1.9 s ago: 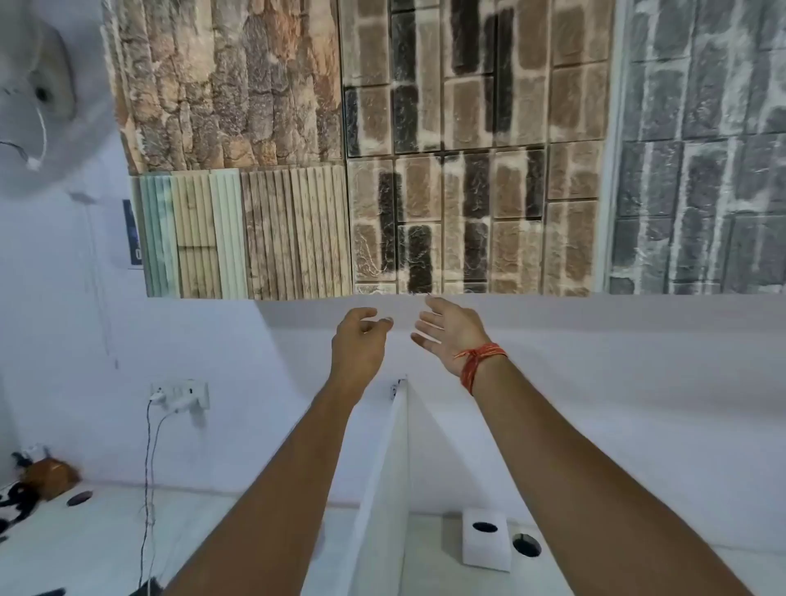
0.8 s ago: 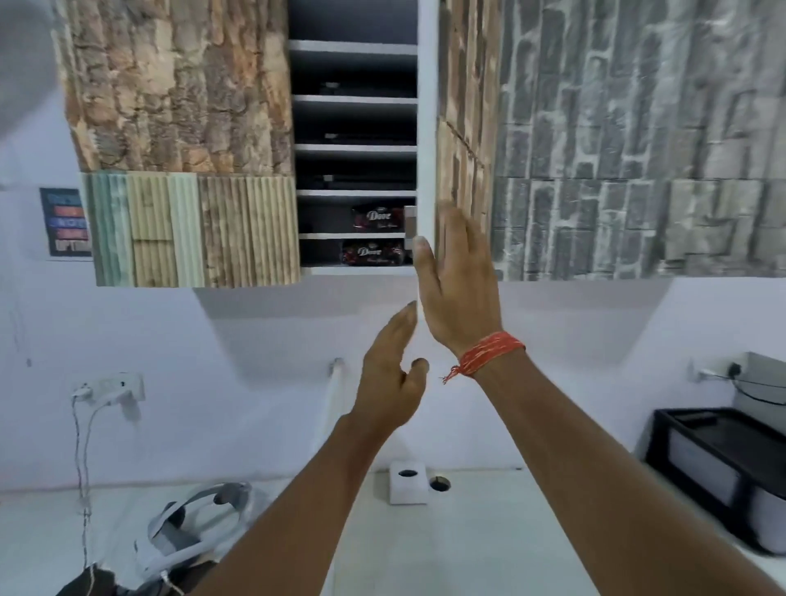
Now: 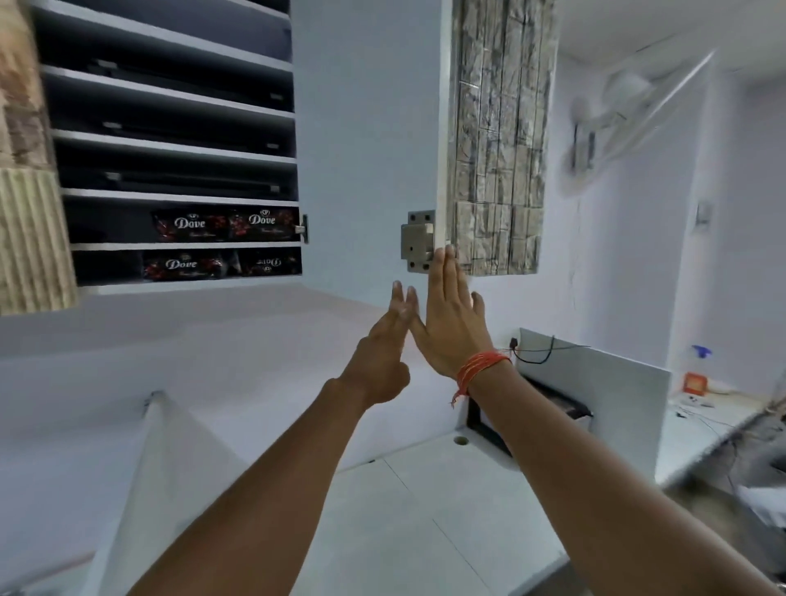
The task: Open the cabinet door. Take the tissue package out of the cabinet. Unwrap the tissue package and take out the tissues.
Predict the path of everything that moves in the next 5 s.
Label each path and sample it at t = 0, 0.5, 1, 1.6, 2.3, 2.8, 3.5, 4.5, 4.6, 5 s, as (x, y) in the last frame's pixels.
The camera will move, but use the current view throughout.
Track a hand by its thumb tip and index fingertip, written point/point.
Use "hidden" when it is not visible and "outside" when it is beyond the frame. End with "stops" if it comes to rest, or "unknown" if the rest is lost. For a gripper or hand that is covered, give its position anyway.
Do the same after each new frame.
brown brick-patterned cabinet door: (371, 147) (372, 148) (401, 196) (401, 196) (401, 196) (401, 196) (401, 196) hidden hidden hidden
Dove plastic tissue package: (185, 264) (185, 264) (185, 264) (185, 264) (161, 264) (161, 272) (188, 346) (231, 536) (228, 545) (234, 540)
stack of white tissues: hidden hidden hidden hidden hidden hidden (183, 326) (233, 528) (235, 537) (240, 541)
left hand: (401, 362)/(412, 285) (373, 336)/(378, 293) (176, 348)/(177, 319) (126, 311)/(124, 286) (120, 300)/(125, 282) (126, 311)/(130, 297) (128, 389)/(140, 375) (238, 564)/(234, 573) (235, 571)/(229, 579) outside/(228, 591)
right hand: (407, 300)/(441, 252) (370, 280)/(392, 240) (207, 292)/(231, 272) (143, 277)/(188, 257) (195, 273)/(212, 262) (203, 271)/(211, 272) (212, 352)/(212, 340) (249, 563)/(260, 554) (249, 541)/(264, 543) (251, 535)/(255, 540)

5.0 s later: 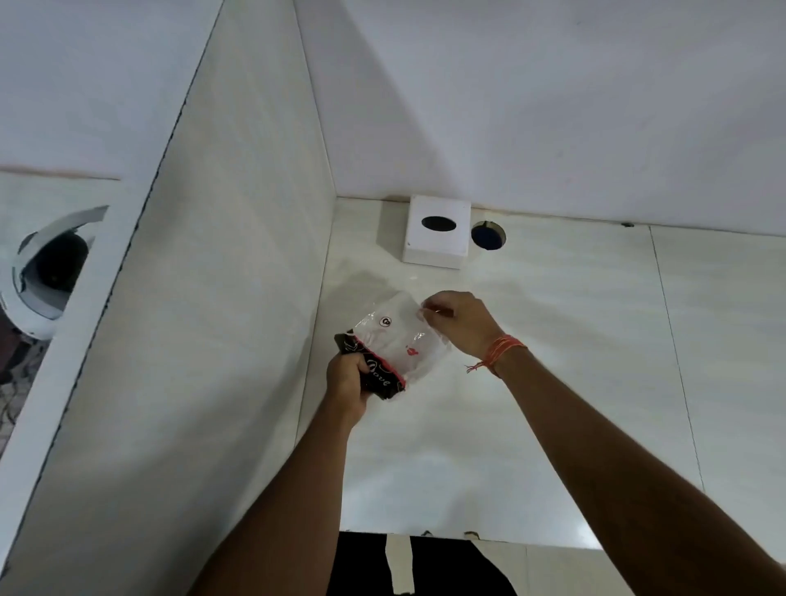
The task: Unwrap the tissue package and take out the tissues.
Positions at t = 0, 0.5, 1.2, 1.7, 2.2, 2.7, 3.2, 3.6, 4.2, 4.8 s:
Dove plastic tissue package: (391, 348) (393, 344) (362, 326) (371, 324) stops
stack of white tissues: (400, 338) (408, 338) (401, 317) (415, 339) (415, 339) (415, 339) (415, 339) (415, 339) (415, 339) (403, 324)
white tissue box with oval slot: (437, 231) (437, 231) (437, 231) (437, 228) (441, 270) (454, 285) (482, 301) (481, 347) (488, 360) (488, 360)
gray square tissue box base: hidden hidden hidden hidden (416, 275) (400, 290) (389, 331) (389, 338) (402, 316) (441, 267)
left hand: (368, 372)/(377, 351) (369, 357)/(376, 347) (350, 329)/(348, 329) (372, 263)/(351, 246) (423, 264)/(404, 251) (392, 274)/(407, 280) (384, 312)/(393, 318) (374, 330)/(381, 326) (383, 325)/(392, 310) (400, 332)/(359, 320)
right hand: (419, 313)/(422, 314) (416, 342)/(428, 334) (415, 322)/(417, 318) (449, 262)/(443, 230) (459, 255)/(452, 280) (493, 271)/(475, 280) (530, 304)/(503, 306) (529, 353)/(510, 367) (426, 297)/(433, 286) (473, 254)/(474, 247)

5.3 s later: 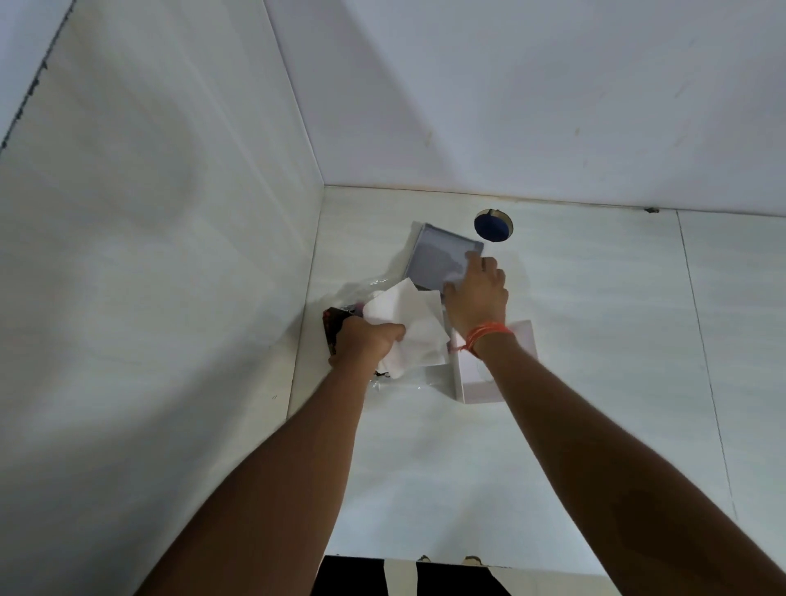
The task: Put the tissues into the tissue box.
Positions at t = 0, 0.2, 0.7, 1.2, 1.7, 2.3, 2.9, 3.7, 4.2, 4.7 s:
stack of white tissues: (408, 327) (404, 326) (411, 314) (434, 321) (499, 361) (494, 361) (483, 351) (471, 372) (481, 386) (481, 386)
gray square tissue box base: (443, 259) (448, 261) (448, 261) (448, 261) (448, 261) (448, 261) (448, 261) (448, 261) (439, 259) (500, 363)
left hand: (410, 331)/(380, 320) (402, 325)/(387, 318) (433, 323)/(411, 295) (437, 324)/(428, 312) (481, 363)/(481, 354) (481, 364)/(452, 352) (482, 376)/(471, 341) (464, 367)/(453, 334) (410, 304)/(406, 257) (464, 328)/(467, 340)
right hand: (455, 283)/(469, 257) (435, 294)/(447, 274) (441, 294)/(454, 287) (473, 310)/(487, 311) (530, 353)/(526, 345) (520, 352)/(539, 344) (492, 380)/(489, 348) (477, 352)/(476, 333) (460, 288)/(459, 282) (526, 331)/(532, 332)

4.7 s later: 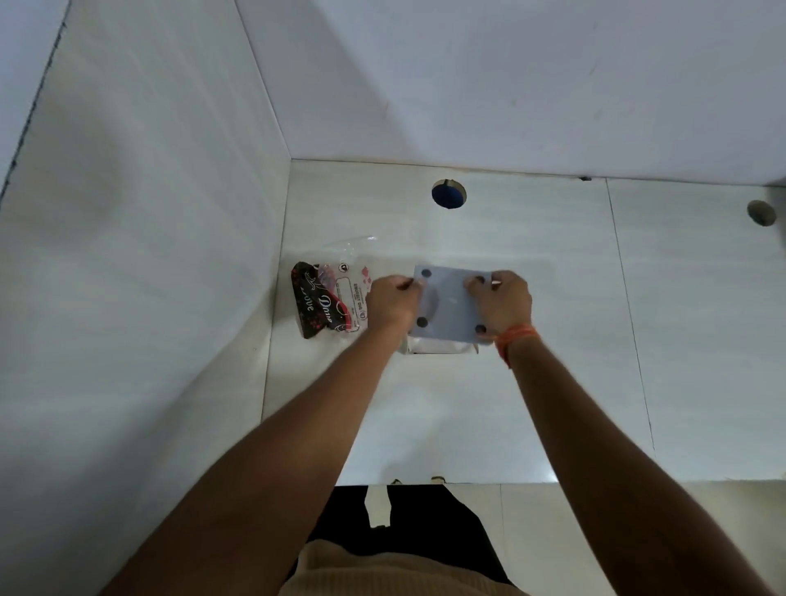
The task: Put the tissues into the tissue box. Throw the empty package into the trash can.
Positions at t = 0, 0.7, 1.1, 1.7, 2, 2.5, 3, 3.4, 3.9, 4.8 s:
Dove plastic tissue package: (332, 295) (332, 295) (332, 295) (332, 295) (332, 295) (332, 295) (332, 295) (332, 295) (377, 325) (423, 361)
white tissue box with oval slot: (441, 343) (445, 331) (454, 326) (453, 324) (439, 289) (429, 265) (391, 193) stops
gray square tissue box base: (452, 304) (444, 319) (453, 317) (453, 317) hidden hidden hidden hidden hidden hidden
left hand: (421, 277)/(424, 288) (416, 300)/(412, 328) (418, 309)/(422, 316) (423, 317)/(418, 319) (393, 254)/(410, 290) (397, 247)/(396, 258) (366, 189)/(371, 198) (364, 237)/(336, 226) (330, 314)/(329, 301) (401, 328)/(410, 337)
right hand: (473, 277)/(479, 279) (472, 297)/(475, 288) (482, 297)/(484, 289) (476, 304)/(482, 310) (480, 310)/(475, 283) (455, 259)/(457, 259) (395, 191)/(407, 211) (411, 240)/(441, 242) (406, 317)/(426, 319) (453, 313)/(442, 307)

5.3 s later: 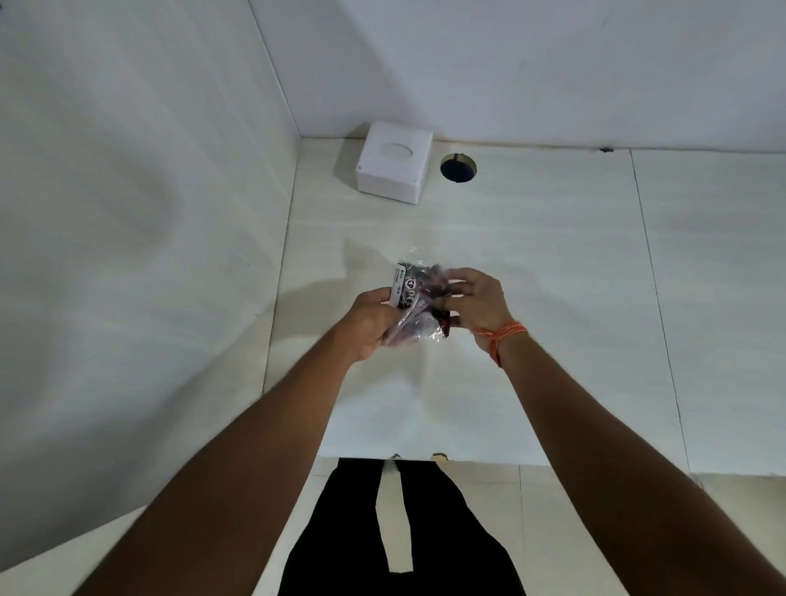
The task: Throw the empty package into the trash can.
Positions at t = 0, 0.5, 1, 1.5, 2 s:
Dove plastic tissue package: (418, 304) (468, 504) outside (652, 551) (605, 494)
left hand: (419, 320)/(419, 305) (437, 377)/(445, 383) (559, 545)/(570, 540) (565, 464)/(569, 451) (549, 433)/(556, 423)
right hand: (436, 309)/(437, 283) (457, 416)/(470, 381) (632, 589)/(641, 586) (605, 501)/(612, 492) (567, 452)/(584, 448)

